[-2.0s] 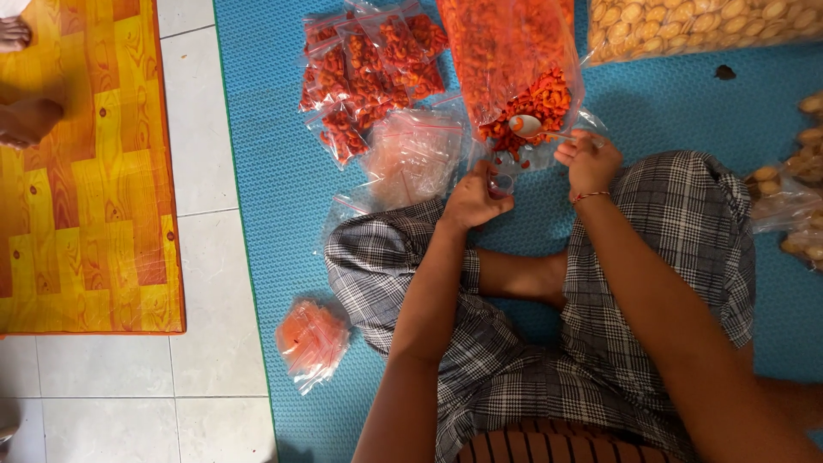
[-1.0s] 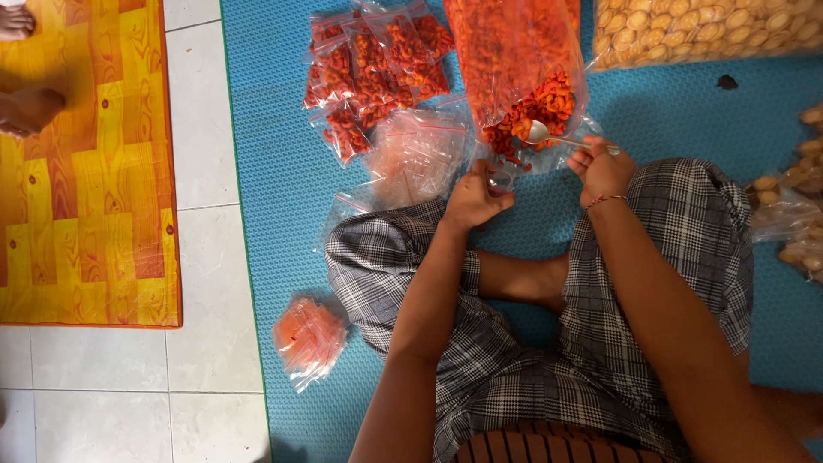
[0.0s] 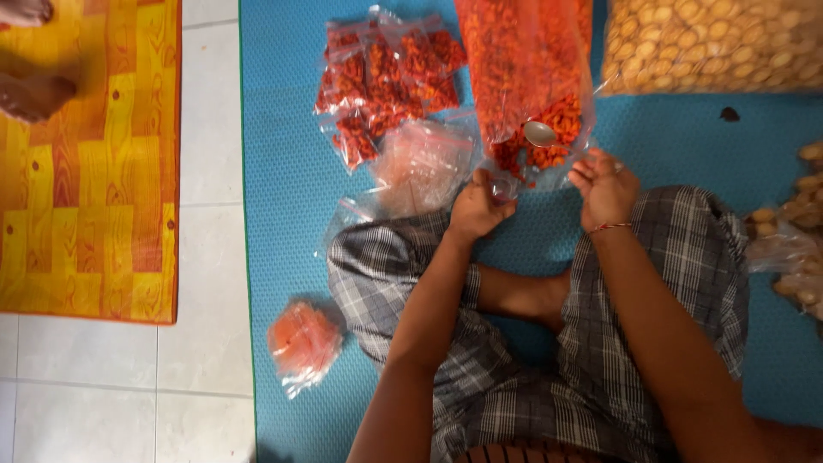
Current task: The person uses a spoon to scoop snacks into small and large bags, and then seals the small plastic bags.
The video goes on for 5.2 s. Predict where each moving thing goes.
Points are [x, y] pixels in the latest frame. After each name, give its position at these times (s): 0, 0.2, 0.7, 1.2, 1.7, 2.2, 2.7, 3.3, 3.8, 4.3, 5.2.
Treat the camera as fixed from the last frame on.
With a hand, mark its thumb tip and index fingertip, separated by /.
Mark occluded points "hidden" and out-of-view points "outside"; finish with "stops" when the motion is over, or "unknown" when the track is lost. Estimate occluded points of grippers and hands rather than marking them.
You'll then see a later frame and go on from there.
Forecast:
metal spoon: [562, 145] [565, 149] [568, 150] [583, 163] [588, 176] [586, 169] [586, 166] [585, 166] [584, 166] [577, 178] [566, 175]
small clear zip bag: [502, 189] [506, 200] [511, 209] stops
left hand: [519, 205]/[489, 183] [522, 219]/[494, 199] [531, 226]/[504, 205] [544, 226]/[519, 199] [540, 228]/[514, 202] stops
right hand: [603, 156]/[592, 152] [593, 163]/[584, 158] [596, 161]/[587, 153] [627, 175]/[609, 169] [634, 183]/[615, 178] [632, 180]/[616, 174] [627, 178]/[615, 171] [625, 178]/[614, 171] [624, 178]/[612, 172] [604, 177]/[598, 176] [608, 180]/[593, 176]

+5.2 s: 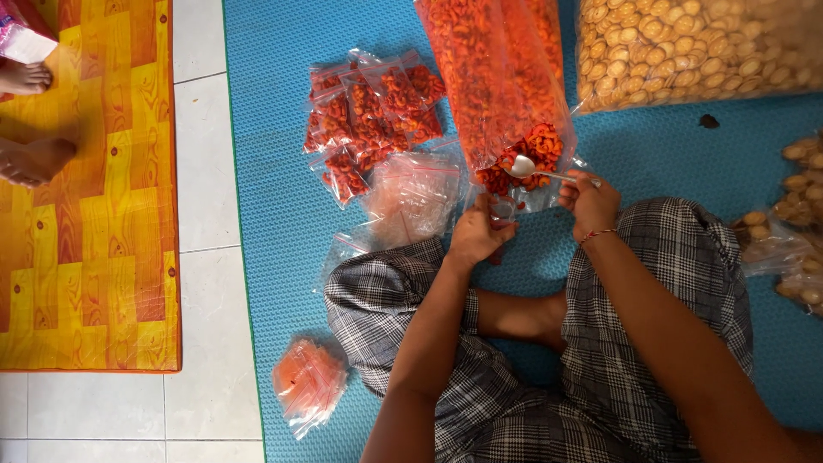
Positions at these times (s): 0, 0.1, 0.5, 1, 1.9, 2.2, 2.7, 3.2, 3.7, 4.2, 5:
metal spoon: [547, 174] [547, 174] [547, 192] [567, 197] [542, 187] [547, 182] [544, 186] [537, 179] [539, 177] [538, 176] [530, 186]
right hand: [586, 174]/[572, 172] [590, 173]/[575, 171] [583, 175]/[579, 174] [599, 178]/[590, 187] [583, 183]/[567, 182] [593, 175]/[578, 174] [580, 175]/[569, 177] [575, 180]/[562, 177] [577, 178]/[564, 175] [577, 180]/[565, 175] [566, 178]/[554, 181]

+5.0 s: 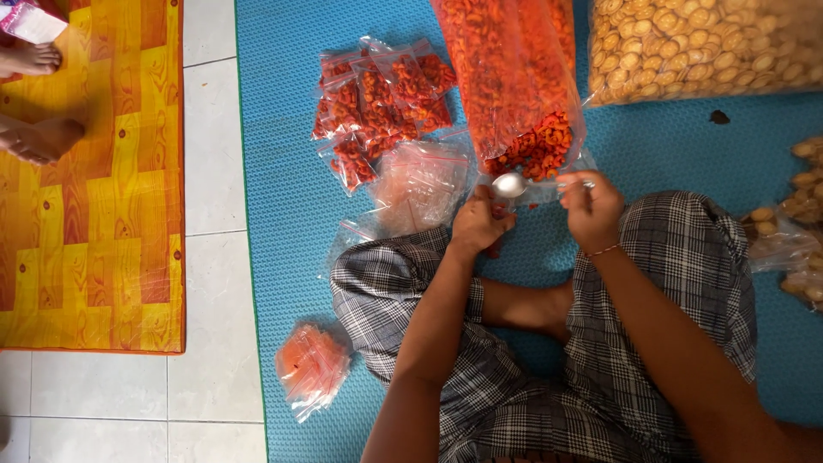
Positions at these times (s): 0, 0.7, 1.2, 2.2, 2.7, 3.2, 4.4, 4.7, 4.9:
metal spoon: [539, 185] [537, 180] [551, 180] [520, 186] hidden hidden [512, 168] stops
small clear zip bag: [500, 208] [501, 206] [501, 206] [498, 188] [502, 182] [504, 183] [502, 197] stops
left hand: [520, 218]/[492, 200] [521, 220]/[494, 200] [519, 218]/[493, 199] [528, 201]/[495, 172] [512, 205]/[500, 185] [512, 198]/[500, 178] [502, 189]/[503, 184] stops
right hand: [575, 178]/[563, 180] [576, 183]/[563, 180] [594, 166]/[583, 171] [520, 198]/[510, 184] [503, 192]/[505, 169] [505, 209]/[507, 178] [511, 185]/[511, 184] stops

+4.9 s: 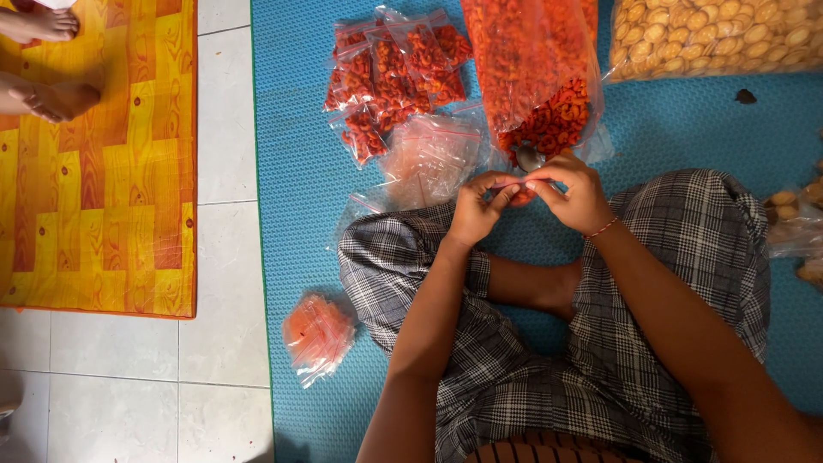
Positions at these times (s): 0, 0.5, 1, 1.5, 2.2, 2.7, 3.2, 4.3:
metal spoon: [531, 161] [531, 161] [531, 161] [531, 161] [536, 189] [541, 178] [564, 192] [574, 194]
small clear zip bag: [521, 190] [520, 191] [524, 190] [531, 193] [332, 167] [339, 160] stops
left hand: [522, 187]/[523, 183] [520, 186]/[525, 185] [521, 184]/[526, 186] [532, 207]/[528, 190] [340, 164]/[334, 171] [438, 177]/[414, 164] [442, 187]/[433, 183] [490, 211]/[491, 209]
right hand: [529, 178]/[527, 178] [528, 184]/[527, 181] [526, 183]/[528, 188] [551, 163]/[555, 157] [554, 211]/[562, 213] [547, 209]/[553, 206] [584, 211]/[588, 201] [584, 197]/[604, 210]

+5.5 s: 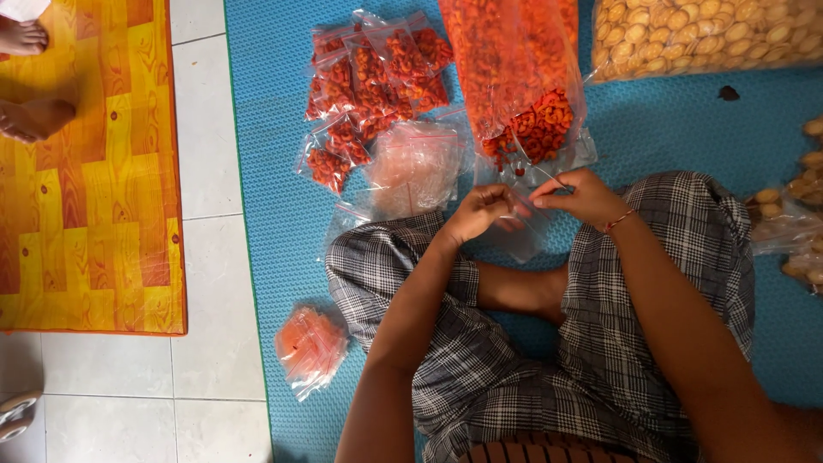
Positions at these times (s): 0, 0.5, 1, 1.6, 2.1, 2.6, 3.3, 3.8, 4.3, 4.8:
metal spoon: [538, 167] [532, 165] [537, 182] [553, 161] [529, 158] [520, 161] [536, 163] [537, 182] [528, 158] [566, 180]
small clear zip bag: [519, 226] [516, 210] [512, 209] [509, 199] [508, 196] stops
left hand: [512, 207]/[515, 209] [523, 207]/[524, 202] [529, 235]/[527, 176] [527, 221]/[517, 193] [525, 217]/[508, 187] [523, 217]/[502, 190] [519, 212]/[497, 185] [516, 208]/[492, 182] [523, 208]/[497, 181] [522, 209]/[500, 186]
right hand: [530, 205]/[530, 193] [525, 205]/[524, 195] [518, 219]/[509, 199] [571, 171]/[568, 167] [544, 165]/[542, 163] [536, 171]/[533, 170] [550, 175]/[551, 167] [560, 191]/[554, 183] [546, 164]/[541, 165] [587, 184]/[580, 189]

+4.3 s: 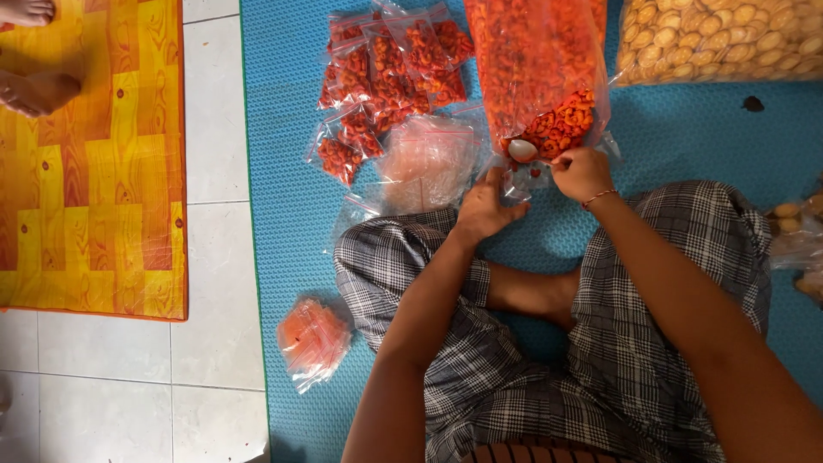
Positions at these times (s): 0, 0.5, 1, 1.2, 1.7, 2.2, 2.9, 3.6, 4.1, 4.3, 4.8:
metal spoon: [539, 158] [576, 182] [547, 179] [547, 180] [539, 167] [548, 163] [541, 184] [570, 160] [572, 157] stops
right hand: [556, 165]/[551, 166] [597, 187]/[589, 192] [562, 182]/[559, 183] [561, 180]/[562, 183] [552, 176]/[549, 174] [560, 178]/[560, 173] [560, 188]/[555, 182] [595, 162]/[587, 158] [596, 160]/[592, 155] [605, 162]/[601, 158] [619, 154]/[609, 151]

